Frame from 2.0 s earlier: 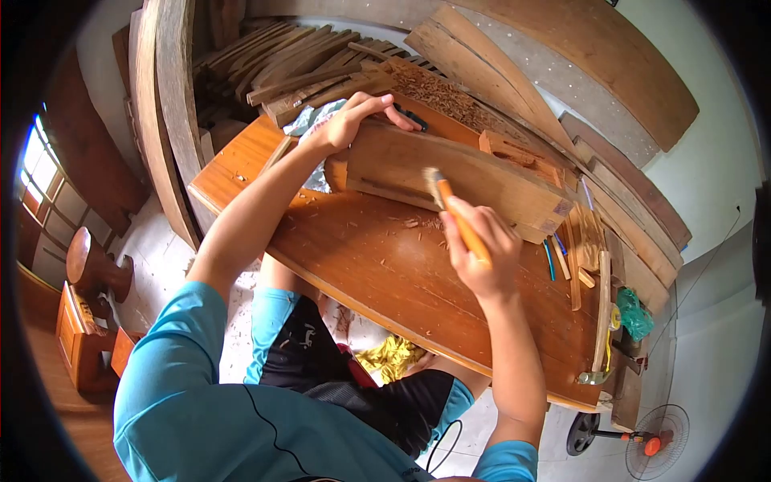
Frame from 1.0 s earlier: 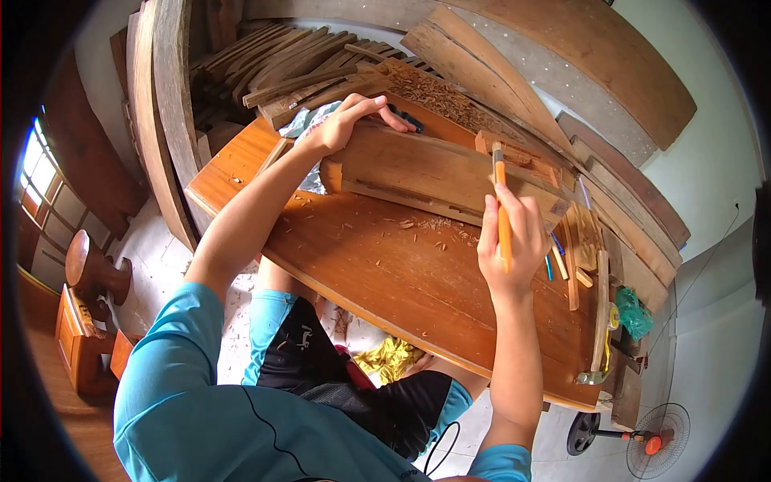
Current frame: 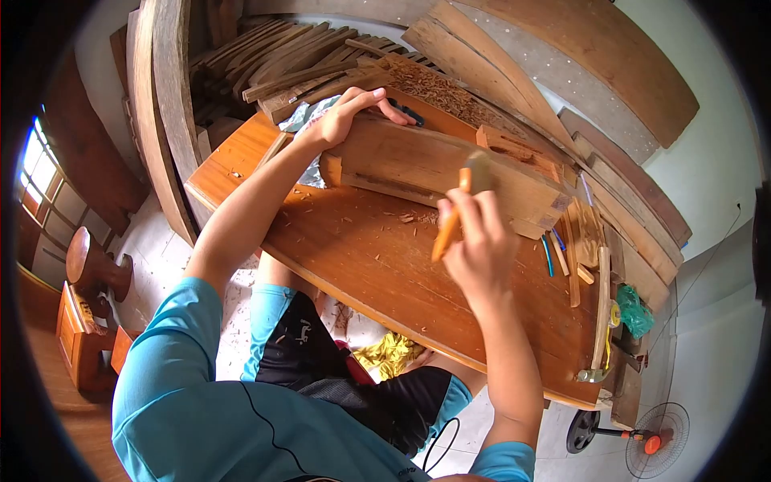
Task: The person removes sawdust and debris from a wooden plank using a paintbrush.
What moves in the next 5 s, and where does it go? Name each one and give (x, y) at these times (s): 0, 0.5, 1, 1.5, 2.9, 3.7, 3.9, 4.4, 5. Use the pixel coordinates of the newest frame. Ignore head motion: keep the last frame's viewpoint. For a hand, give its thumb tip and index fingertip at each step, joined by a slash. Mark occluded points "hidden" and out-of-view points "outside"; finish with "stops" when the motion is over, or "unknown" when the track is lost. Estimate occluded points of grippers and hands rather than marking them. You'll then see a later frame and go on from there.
paintbrush with orange handle: (461, 199) (498, 200) (408, 215) (476, 196) (477, 196) (472, 195) (505, 189) (453, 201) (405, 215)
left hand: (382, 88)/(400, 126) (384, 89)/(400, 127) (382, 87)/(401, 125) (386, 90)/(403, 125) (388, 94)/(402, 124) (391, 92)/(406, 127) (398, 97)/(413, 131) stops
right hand: (442, 202)/(451, 197) (484, 195)/(485, 194) (397, 233)/(400, 219) (460, 197)/(463, 192) (470, 193)/(466, 190) (462, 195)/(459, 188) (493, 186)/(493, 189) (444, 205)/(441, 198) (394, 235)/(395, 217)

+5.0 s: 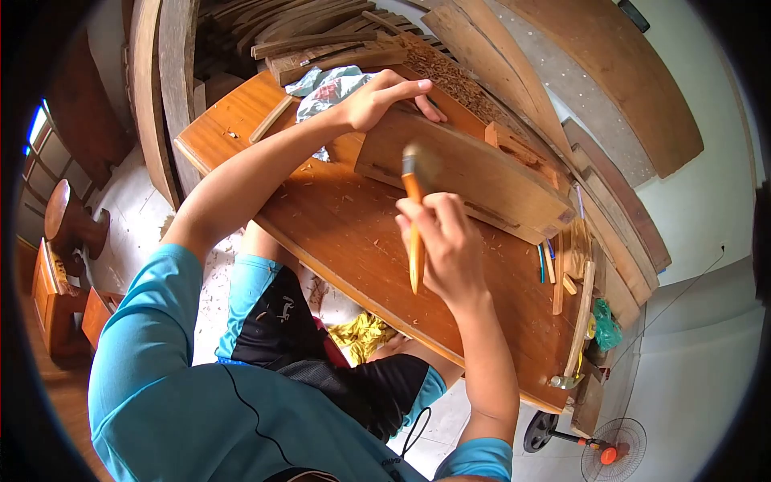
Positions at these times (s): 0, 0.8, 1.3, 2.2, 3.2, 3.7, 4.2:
paintbrush with orange handle: (416, 205) (454, 197) (456, 199) (433, 199) (447, 198) (478, 200) (487, 196)
right hand: (400, 224)/(405, 205) (431, 202)/(442, 193) (444, 202)/(445, 189) (421, 211)/(420, 192) (437, 210)/(434, 191) (461, 204)/(466, 198) (474, 202)/(475, 191)

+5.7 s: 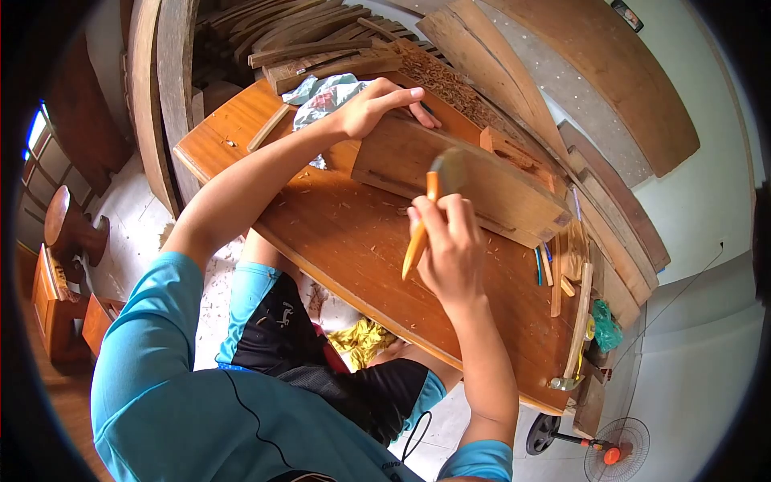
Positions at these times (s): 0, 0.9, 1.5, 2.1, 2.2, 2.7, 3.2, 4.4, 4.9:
paintbrush with orange handle: (431, 204) (413, 205) (503, 196) (418, 207) (453, 204) (437, 206) (486, 199) (479, 178) (352, 184)
right hand: (411, 213)/(418, 205) (403, 222)/(398, 210) (481, 200)/(483, 190) (409, 228)/(410, 216) (440, 214)/(439, 207) (417, 218)/(424, 207) (475, 203)/(474, 195) (467, 181)/(479, 167) (343, 198)/(347, 176)

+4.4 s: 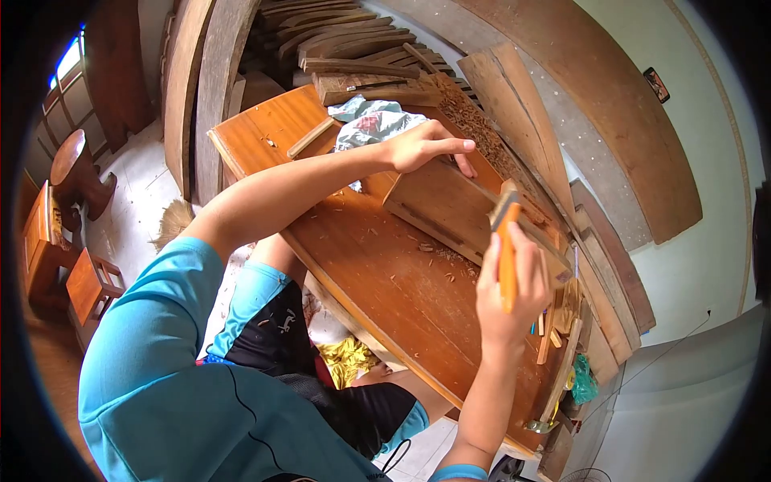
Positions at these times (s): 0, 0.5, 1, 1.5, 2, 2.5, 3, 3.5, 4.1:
paintbrush with orange handle: (507, 235) (393, 217) (423, 228) (490, 234) (393, 227) (467, 229) (395, 223) (520, 242) (417, 221)
left hand: (471, 147)/(465, 175) (472, 146)/(466, 175) (470, 144)/(465, 174) (466, 140)/(462, 174) (466, 139)/(462, 173) (463, 138)/(464, 173) (467, 123)/(465, 178) (468, 129)/(465, 179) (468, 131)/(465, 182)
right hand: (496, 235)/(510, 225) (382, 228)/(391, 209) (418, 240)/(423, 222) (479, 238)/(490, 225) (394, 241)/(397, 224) (463, 235)/(470, 217) (388, 239)/(398, 210) (509, 237)/(522, 228) (412, 237)/(421, 213)

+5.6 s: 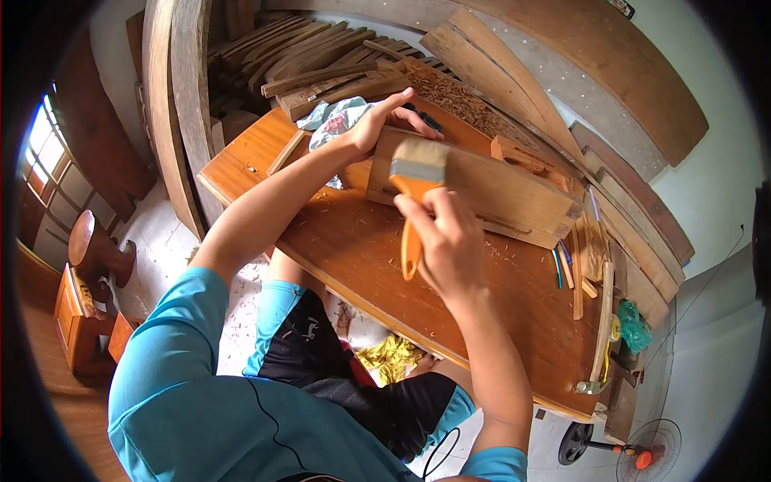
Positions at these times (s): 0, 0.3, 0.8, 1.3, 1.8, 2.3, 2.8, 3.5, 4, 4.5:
paintbrush with orange handle: (416, 199) (359, 226) (422, 195) (420, 189) (379, 213) (465, 191) (378, 219) (495, 188) (367, 223) (473, 187)
right hand: (414, 218)/(403, 201) (371, 245)/(357, 229) (425, 218)/(411, 198) (416, 200)/(411, 185) (388, 235)/(370, 216) (458, 193)/(457, 180) (384, 247)/(370, 227) (481, 195)/(481, 181) (374, 240)/(363, 224) (457, 196)/(455, 180)

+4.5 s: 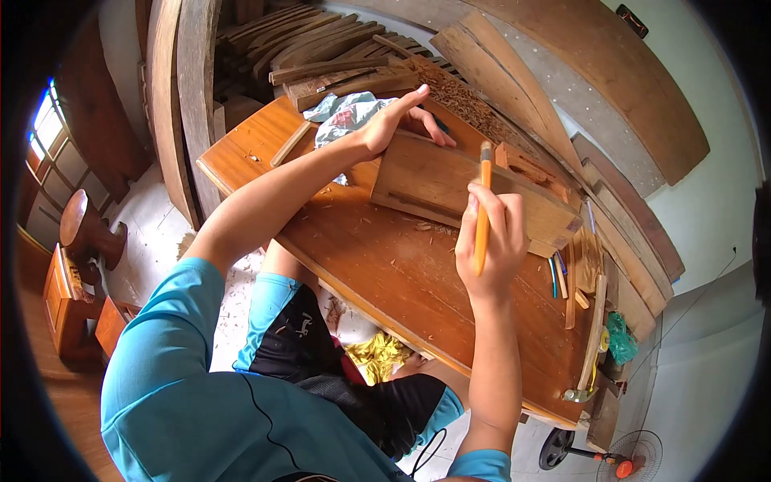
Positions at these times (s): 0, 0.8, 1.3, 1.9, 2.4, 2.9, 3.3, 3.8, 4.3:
paintbrush with orange handle: (484, 195) (472, 195) (383, 210) (443, 205) (459, 203) (418, 226) (518, 209) (430, 225) (560, 215)
right hand: (467, 203)/(468, 187) (463, 198)/(462, 185) (382, 234)/(370, 210) (438, 227)/(427, 205) (453, 206)/(457, 188) (413, 242)/(404, 225) (516, 212)/(515, 195) (433, 244)/(418, 229) (562, 219)/(563, 203)

